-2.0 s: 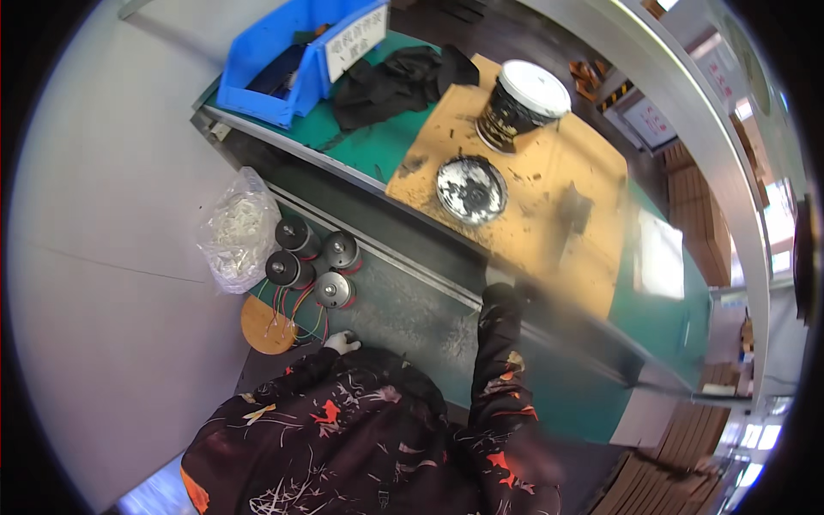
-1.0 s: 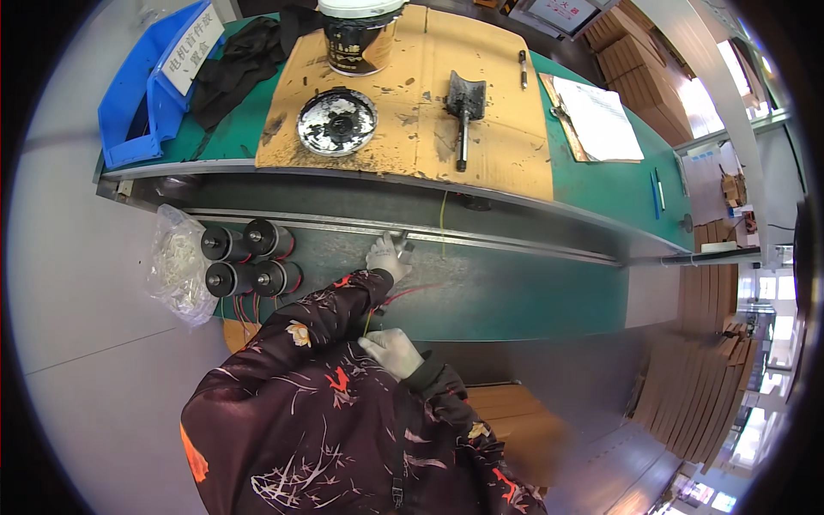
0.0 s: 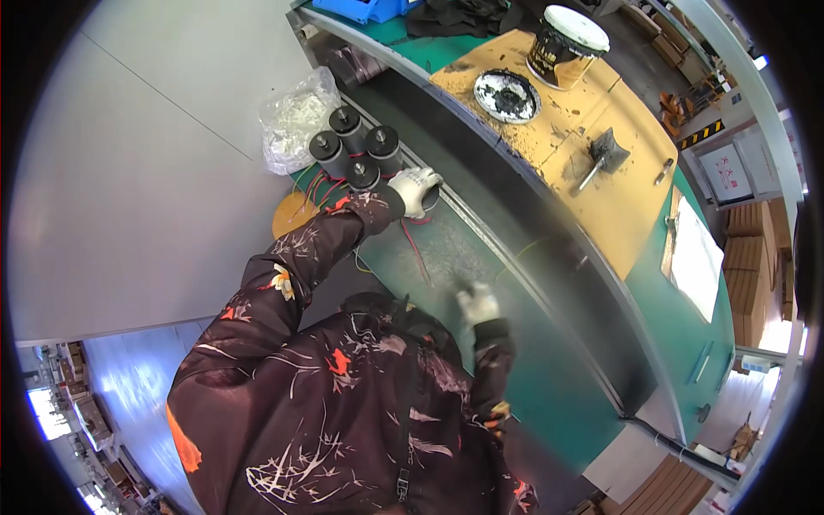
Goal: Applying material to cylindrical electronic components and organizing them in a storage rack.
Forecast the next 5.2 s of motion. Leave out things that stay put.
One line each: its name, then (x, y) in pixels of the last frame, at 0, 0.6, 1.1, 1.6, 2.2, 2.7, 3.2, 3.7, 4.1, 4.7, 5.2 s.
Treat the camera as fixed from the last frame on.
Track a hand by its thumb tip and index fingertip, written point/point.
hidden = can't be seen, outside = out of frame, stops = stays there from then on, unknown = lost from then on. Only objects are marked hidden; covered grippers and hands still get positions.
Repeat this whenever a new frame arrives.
gray cylindrical motor with wires: hidden hidden (525, 267) (516, 274) (503, 272) (494, 274) stops
small black-handled brush: (591, 173) (591, 173) (591, 173) (591, 173) (591, 173) (591, 173) (580, 115) (556, 95) (479, 165) (472, 187) (473, 188)
left hand: (421, 211)/(438, 182) (403, 250)/(397, 242) (488, 262)/(478, 255) (518, 290)/(512, 260) (506, 289)/(505, 250) (358, 264)/(352, 263) (414, 238)/(406, 207) (365, 238)/(364, 239) (352, 233)/(349, 233) (344, 242)/(339, 244) (349, 241)/(346, 233)
right hand: (460, 294)/(466, 286) (557, 285)/(574, 276) (482, 274)/(497, 270) (494, 307)/(493, 306) (503, 297)/(512, 287) (610, 205)/(607, 178) (603, 116)/(609, 122) (563, 91)/(572, 103) (486, 158)/(492, 163) (476, 178)/(479, 185) (474, 182)/(481, 187)

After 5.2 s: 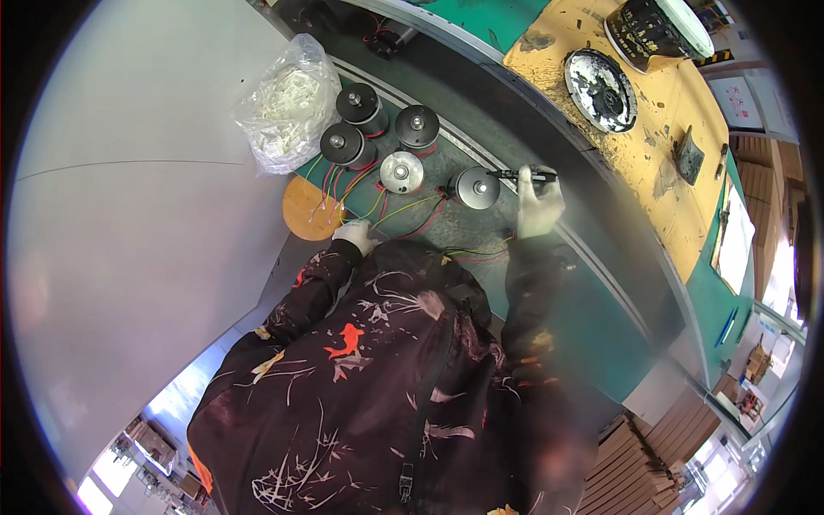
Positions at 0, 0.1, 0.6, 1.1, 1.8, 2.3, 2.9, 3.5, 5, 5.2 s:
gray cylindrical motor with wires: (475, 188) (475, 188) (473, 174) (463, 168) stops
small black-handled brush: (523, 175) (534, 184) (597, 224) (666, 111) (668, 213) (598, 267) (592, 262) (613, 266) (576, 280) (567, 276)
left hand: (377, 240)/(369, 229) (395, 237)/(386, 221) (474, 196)/(480, 153) (453, 215)/(456, 192) (396, 237)/(383, 221) (383, 285)/(374, 287) (383, 288)/(375, 290) (382, 284)/(375, 287) (376, 277)/(369, 279) (374, 280)/(368, 281)
right hand: (524, 168)/(530, 171) (538, 178)/(545, 179) (619, 225)/(618, 221) (645, 86)/(650, 96) (674, 205)/(679, 203) (609, 262)/(610, 265) (601, 263)/(602, 262) (626, 265)/(627, 263) (584, 278)/(585, 278) (578, 277)/(579, 279)

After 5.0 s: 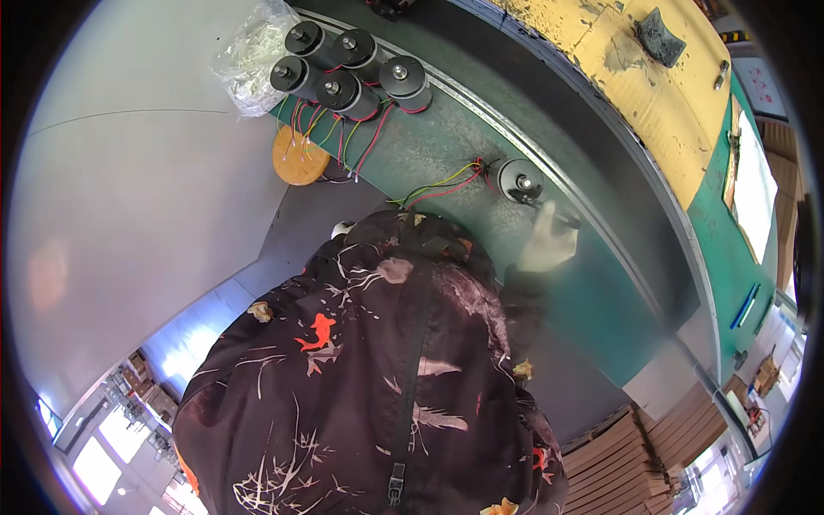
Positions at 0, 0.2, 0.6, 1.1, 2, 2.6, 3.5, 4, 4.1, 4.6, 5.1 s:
gray cylindrical motor with wires: (406, 82) (406, 82) (406, 82) (406, 82) (382, 76) (427, 159) (443, 428) (436, 414) stops
gray cylindrical motor with wires: (518, 180) (518, 180) (518, 180) (518, 180) (470, 186) (408, 389) (412, 408) (418, 396) (418, 395) (420, 418) (425, 409)
small black-handled brush: (546, 209) (538, 206) (599, 199) (629, 74) (629, 43) stops
left hand: (359, 220)/(354, 223) (357, 223)/(352, 226) (357, 218)/(353, 220) (417, 196)/(407, 171) (381, 71)/(404, 78) (434, 140)/(436, 141) (438, 421)/(445, 413) (425, 411)/(439, 406) (427, 413)/(439, 408) (426, 413)/(429, 407) (426, 397)/(431, 397)
right hand: (551, 200)/(556, 204) (545, 202)/(549, 206) (618, 205)/(616, 195) (617, 83)/(655, 75) (510, 196)/(498, 182) (407, 401)/(419, 386) (411, 412)/(413, 403) (424, 404)/(407, 389) (424, 403)/(409, 387) (416, 415)/(408, 420) (419, 396)/(419, 401)

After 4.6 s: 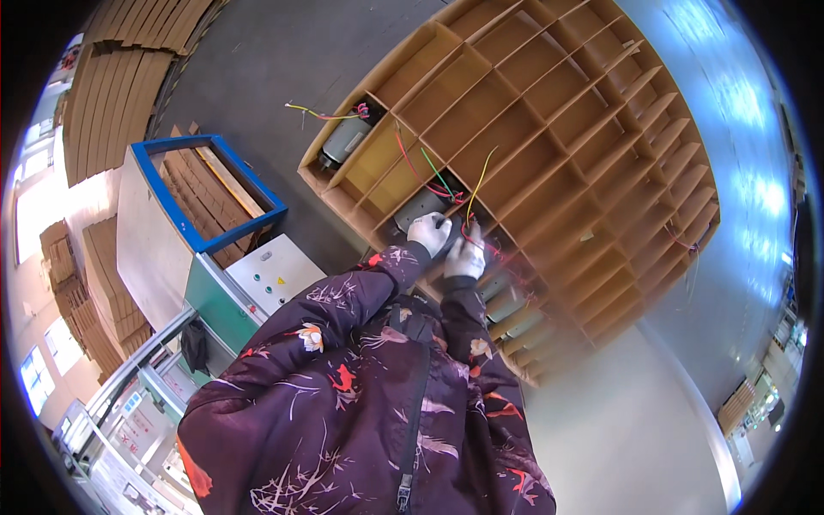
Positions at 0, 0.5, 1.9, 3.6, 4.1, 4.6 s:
left hand: (447, 222)/(442, 223) (435, 280)/(431, 267) (464, 272)/(457, 253) (374, 343)/(371, 342) (442, 391)/(445, 390) (426, 441)/(435, 450)
right hand: (461, 237)/(480, 224) (453, 251)/(457, 232) (468, 255)/(472, 240) (418, 237)/(416, 225) (253, 317)/(253, 317) (368, 445)/(382, 439)

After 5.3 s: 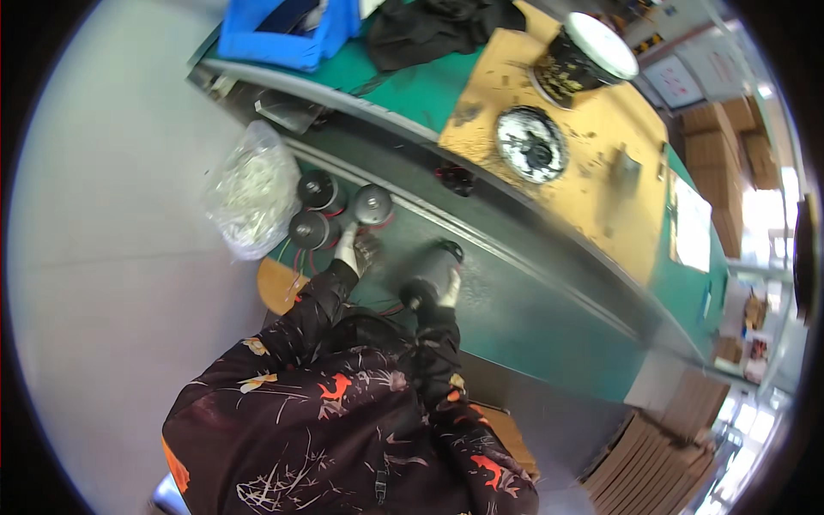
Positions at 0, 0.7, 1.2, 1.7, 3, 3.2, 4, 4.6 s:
gray cylindrical motor with wires: (431, 274) (457, 494) (436, 511) outside (490, 499) (488, 493) stops
gray cylindrical motor with wires: (372, 207) (422, 285) (537, 438) (514, 496) (505, 490) stops
left hand: (352, 224)/(372, 233) (423, 264)/(424, 261) (539, 423)/(535, 417) (507, 489)/(509, 481) (472, 497)/(476, 486) (473, 489)/(472, 485) (487, 469)/(487, 462) (471, 468)/(475, 463)
right hand: (458, 271)/(438, 266) (453, 505)/(460, 489) (428, 511)/(430, 501) (461, 513)/(460, 505) (475, 493)/(475, 490) outside (473, 472)/(473, 473) (488, 495)/(489, 497)

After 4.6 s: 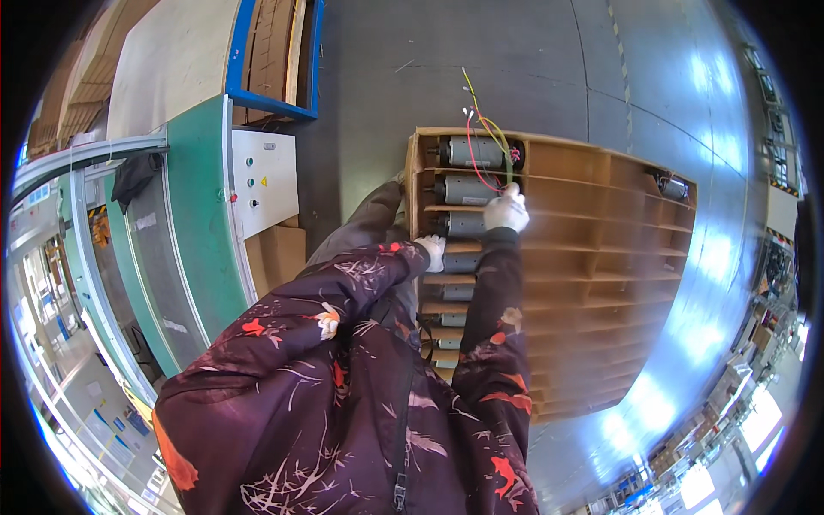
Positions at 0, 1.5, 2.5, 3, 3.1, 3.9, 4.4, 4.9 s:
gray cylindrical motor with wires: hidden hidden hidden hidden hidden (208, 371) (218, 367) (237, 386)
left hand: (438, 263)/(440, 242) (445, 214)/(447, 192) (294, 209)/(291, 204) (405, 118)/(404, 113) (425, 145)/(426, 138) (345, 376)/(353, 373) (310, 405)/(318, 402) (242, 375)/(236, 373)
right hand: (500, 201)/(511, 190) (475, 181)/(479, 175) (435, 193)/(450, 182) (383, 285)/(391, 283) (359, 302)/(365, 298) (212, 346)/(198, 342) (225, 362)/(219, 350) (274, 411)/(271, 398)

